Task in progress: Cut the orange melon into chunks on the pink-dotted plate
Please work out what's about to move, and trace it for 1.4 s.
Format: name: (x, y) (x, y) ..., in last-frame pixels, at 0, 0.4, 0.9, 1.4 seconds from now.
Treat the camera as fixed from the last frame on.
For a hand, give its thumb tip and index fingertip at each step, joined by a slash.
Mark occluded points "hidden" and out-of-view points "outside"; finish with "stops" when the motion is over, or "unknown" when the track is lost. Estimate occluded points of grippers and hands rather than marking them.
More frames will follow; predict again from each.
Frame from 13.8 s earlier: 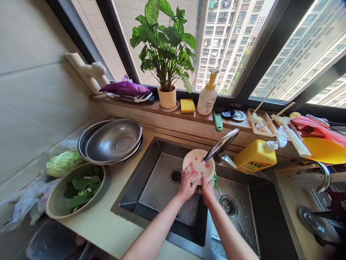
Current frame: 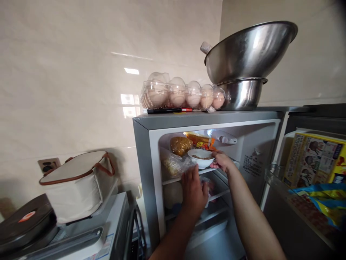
left hand: (203, 182)/(196, 166) (194, 185)/(186, 169) (189, 207)/(189, 189) outside/(201, 250)

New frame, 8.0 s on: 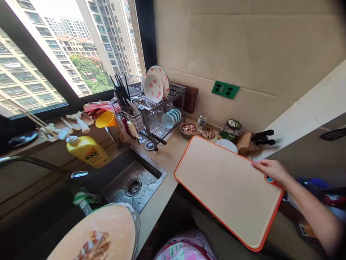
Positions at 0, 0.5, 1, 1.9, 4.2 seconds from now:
orange melon half: hidden hidden (202, 194) (207, 172) hidden
orange-rimmed cutting board: hidden (213, 185) (211, 176) stops
clear plastic wrap: hidden hidden (208, 186) (221, 163) hidden

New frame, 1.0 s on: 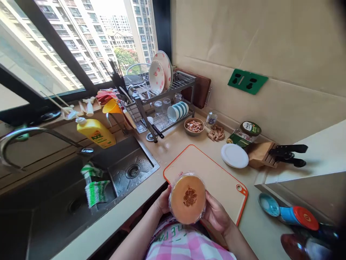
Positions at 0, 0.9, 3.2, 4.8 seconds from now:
orange melon half: (188, 199) (201, 177) hidden (204, 177)
clear plastic wrap: (188, 195) (211, 173) hidden hidden
left hand: (170, 187)/(187, 193) (204, 172)/(203, 164) unknown
right hand: (205, 193)/(196, 190) (224, 176)/(218, 173) (132, 130)/(135, 132) unknown

